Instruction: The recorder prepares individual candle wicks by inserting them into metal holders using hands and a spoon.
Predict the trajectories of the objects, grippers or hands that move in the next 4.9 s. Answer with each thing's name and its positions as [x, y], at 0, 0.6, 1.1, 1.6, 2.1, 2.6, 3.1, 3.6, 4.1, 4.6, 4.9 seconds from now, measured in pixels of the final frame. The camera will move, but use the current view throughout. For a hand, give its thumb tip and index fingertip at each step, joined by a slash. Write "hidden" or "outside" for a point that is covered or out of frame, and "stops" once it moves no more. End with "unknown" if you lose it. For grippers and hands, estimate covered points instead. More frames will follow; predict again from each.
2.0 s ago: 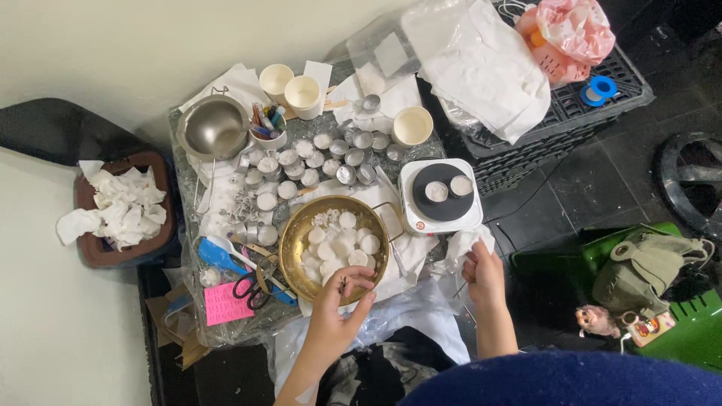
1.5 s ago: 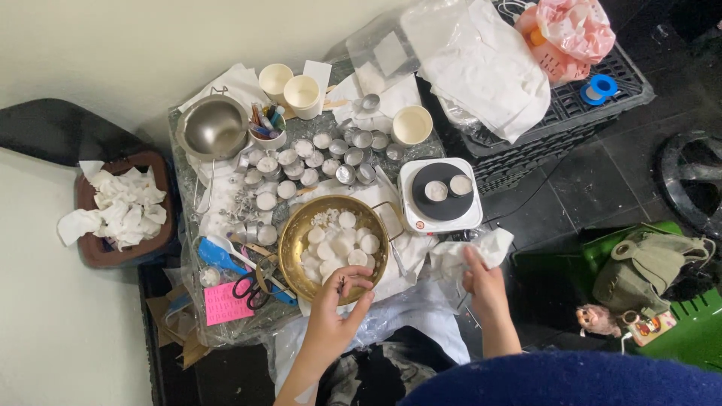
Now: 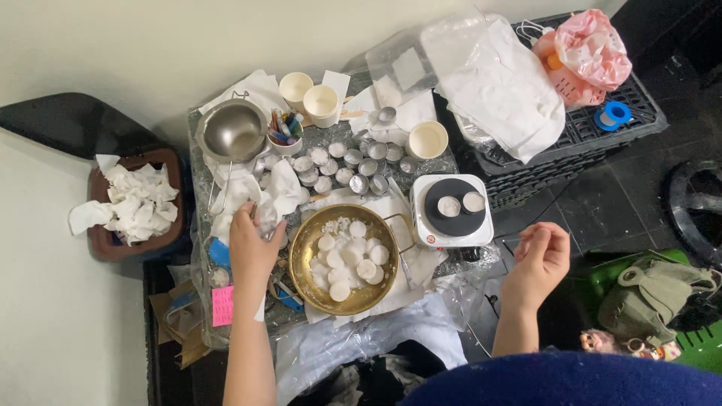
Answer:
metal tweezers: hidden [280, 278] [354, 269] [357, 267] [433, 211] [441, 207] stops
thin metal tool with pink handle: [514, 236] [479, 213] [473, 204] [475, 206] [474, 207] [471, 206] [472, 208] [472, 207] [475, 203] stops
left hand: [284, 225]/[254, 205] [283, 286]/[291, 287] [352, 277]/[355, 273] [355, 275]/[355, 265] [428, 214]/[427, 205] [430, 210]/[432, 208] [431, 208]/[432, 207] [432, 205]/[433, 205] [430, 203]/[432, 201] [430, 201]/[431, 201] [424, 209]/[430, 203]
right hand: [543, 228]/[539, 228] [479, 219]/[482, 206] [483, 204]/[479, 199] [489, 204]/[484, 200] [487, 204]/[483, 200] [486, 200]/[480, 200] [490, 204]/[484, 202] [490, 204]/[485, 203] [495, 197]/[489, 195] [497, 191]/[491, 191] [498, 190]/[492, 190]

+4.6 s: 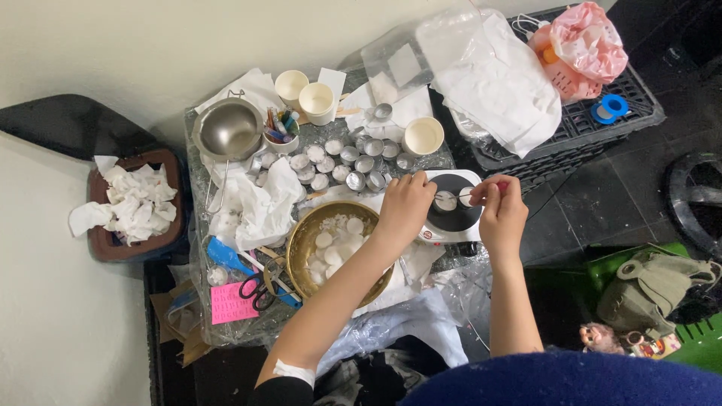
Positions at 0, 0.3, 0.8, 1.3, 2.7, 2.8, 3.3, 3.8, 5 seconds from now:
aluminium tealight cup: [446, 201] [445, 200] [446, 202] [446, 200] [329, 224] [330, 226] [338, 237] [342, 240] [347, 227]
white wax disc: [446, 201] [446, 200] [446, 202] [446, 200] [329, 222] [330, 224] [339, 237] [342, 240] hidden
metal tweezers: [438, 197] [434, 200] hidden hidden [317, 229] [321, 233] hidden hidden [331, 239]
thin metal tool with pink handle: [470, 195] [471, 194] [472, 193] [475, 192] [403, 243] [401, 242] [372, 238] [365, 237] [397, 242]
left hand: [426, 195]/[427, 195] [420, 202]/[426, 197] [425, 201]/[428, 201] [429, 196]/[429, 196] [310, 232]/[311, 225] [309, 239]/[314, 228] [321, 257]/[328, 240] [323, 257]/[328, 241] [324, 244]/[333, 240]
right hand: [493, 183]/[487, 183] [494, 182]/[487, 182] [493, 182]/[488, 183] [499, 182]/[491, 182] [428, 241]/[420, 236] [428, 242]/[420, 237] [395, 233]/[388, 231] [381, 225]/[373, 224] [428, 231]/[420, 228]

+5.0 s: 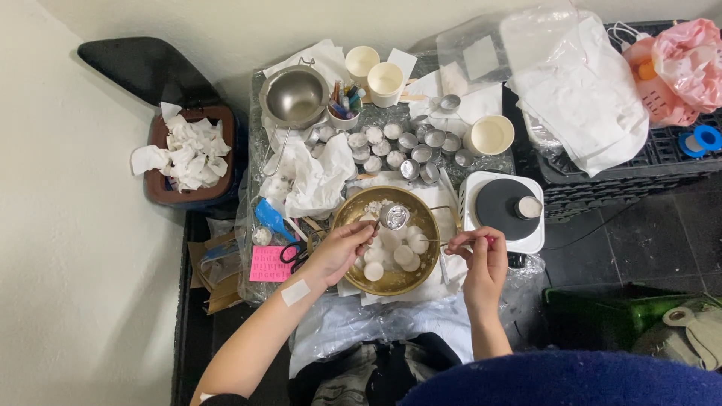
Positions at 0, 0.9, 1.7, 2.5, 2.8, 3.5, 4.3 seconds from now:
aluminium tealight cup: [395, 217] [394, 219] [370, 208] [366, 208] [366, 208] [367, 208] [378, 218]
white wax disc: hidden [394, 218] [370, 208] [366, 207] [366, 207] [367, 208] [379, 216]
thin metal tool with pink handle: [447, 242] [437, 236] [388, 203] [376, 209] [380, 205] [388, 197] [404, 205]
left hand: [369, 229]/[378, 227] [371, 238]/[378, 222] [351, 222]/[358, 207] [349, 219]/[354, 208] [347, 219]/[354, 207] [350, 219]/[357, 206] [357, 231]/[367, 215]
right hand: [483, 238]/[474, 233] [461, 236]/[457, 232] [400, 199]/[395, 196] [383, 205]/[378, 203] [379, 210]/[373, 206] [397, 191]/[391, 192] [420, 198]/[410, 198]

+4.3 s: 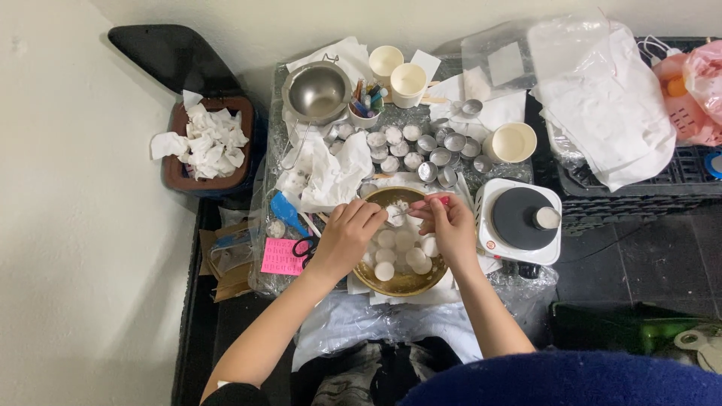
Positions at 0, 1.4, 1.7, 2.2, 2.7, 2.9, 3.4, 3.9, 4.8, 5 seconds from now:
white wax disc: [394, 214] [398, 222] [400, 217] [428, 216] [438, 238] [439, 243] [446, 247] [452, 250] [446, 262] [448, 264]
thin metal tool with pink handle: [420, 205] [419, 214] [422, 213] [454, 212] [464, 248] [466, 249] [475, 258] [480, 264] [475, 281] [478, 283]
left hand: [372, 228]/[383, 213] [379, 232]/[386, 219] [368, 235]/[381, 220] [358, 235]/[374, 218] [372, 230]/[373, 222] stops
right hand: [436, 200]/[426, 199] [440, 204]/[429, 203] [444, 202]/[433, 202] [483, 205]/[470, 204] [477, 246]/[472, 242] [482, 254]/[478, 250] [493, 262]/[485, 261] [499, 270]/[492, 269] [491, 289]/[485, 286] [492, 290]/[487, 289]

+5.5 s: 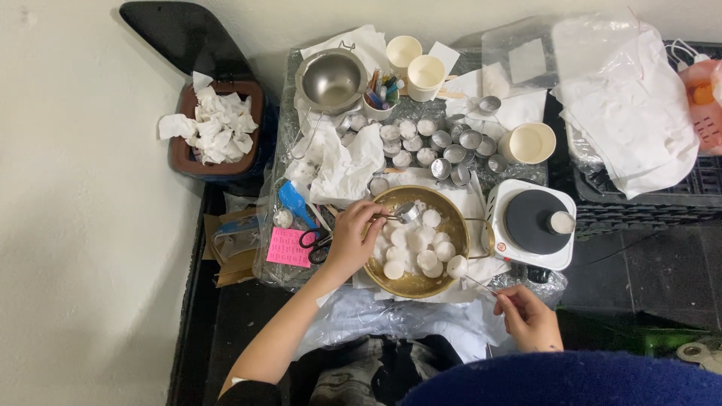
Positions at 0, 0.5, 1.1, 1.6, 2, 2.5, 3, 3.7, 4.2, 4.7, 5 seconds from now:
aluminium tealight cup: [407, 212] [405, 211] [408, 212] [407, 212] [426, 223] [404, 273] [411, 275] stops
metal tweezers: [389, 217] [389, 217] [389, 217] [391, 218] [406, 232] hidden hidden hidden [406, 255] [407, 253] [407, 248]
thin metal tool with pink handle: [486, 289] [489, 290] [469, 279] [502, 284] [484, 255] [470, 252] [467, 254] [463, 260] [425, 270] [426, 254] [438, 245]
left hand: [382, 221]/[383, 212] [381, 220]/[383, 213] [384, 222]/[386, 214] [383, 222]/[385, 214] [402, 236]/[402, 227] [390, 246]/[392, 233] [393, 275]/[392, 268] [406, 277]/[402, 270] [402, 263]/[400, 257] [402, 259]/[399, 260] [399, 256]/[401, 259]
right hand: [501, 299]/[497, 300] [506, 302]/[501, 302] [481, 293]/[482, 288] [516, 301]/[517, 292] [486, 274]/[479, 272] [478, 268]/[471, 267] [481, 274]/[475, 270] [475, 278]/[471, 274] [438, 286]/[433, 272] [440, 270]/[436, 261] [449, 262]/[449, 254]

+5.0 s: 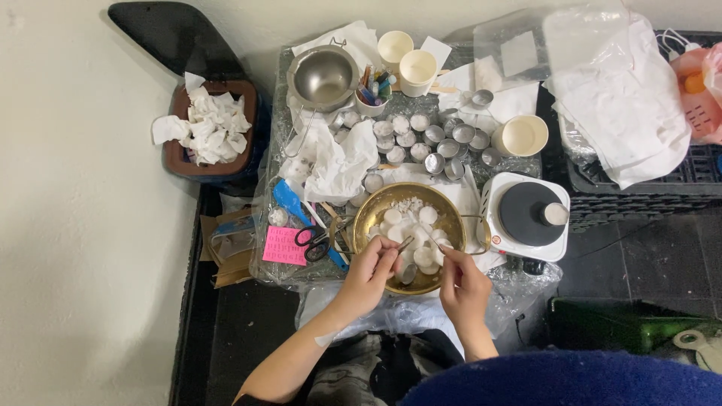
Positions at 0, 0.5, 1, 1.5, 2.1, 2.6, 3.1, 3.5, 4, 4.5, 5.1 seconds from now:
aluminium tealight cup: [407, 272] [406, 273] [408, 272] [407, 272] [408, 272] [408, 273] [409, 272] [409, 272] [406, 275] [401, 244] [404, 215]
metal tweezers: [404, 245] [403, 242] [404, 242] [405, 246] [407, 246] [408, 246] [395, 257] [392, 253] [387, 249] [383, 244] [385, 213]
thin metal tool with pink handle: [434, 241] [426, 254] [429, 256] [434, 241] [434, 255] [433, 253] [462, 243] [461, 249] [460, 252] [458, 252] [449, 251]
left hand: [395, 253]/[397, 256] [397, 252]/[391, 246] [399, 254]/[395, 246] [400, 257]/[396, 250] [398, 247]/[398, 253] [403, 252]/[401, 254] [390, 260]/[381, 260] [401, 278]/[391, 275] [396, 275]/[389, 276] [380, 249]/[373, 249] [382, 221]/[375, 220]
right hand: [446, 259]/[446, 250] [442, 269]/[441, 261] [445, 268]/[442, 260] [447, 257]/[445, 248] [446, 265]/[442, 258] [447, 263]/[446, 254] [473, 257]/[472, 250] [471, 261]/[469, 254] [467, 262]/[466, 254] [465, 263]/[464, 255] [458, 263]/[456, 257]

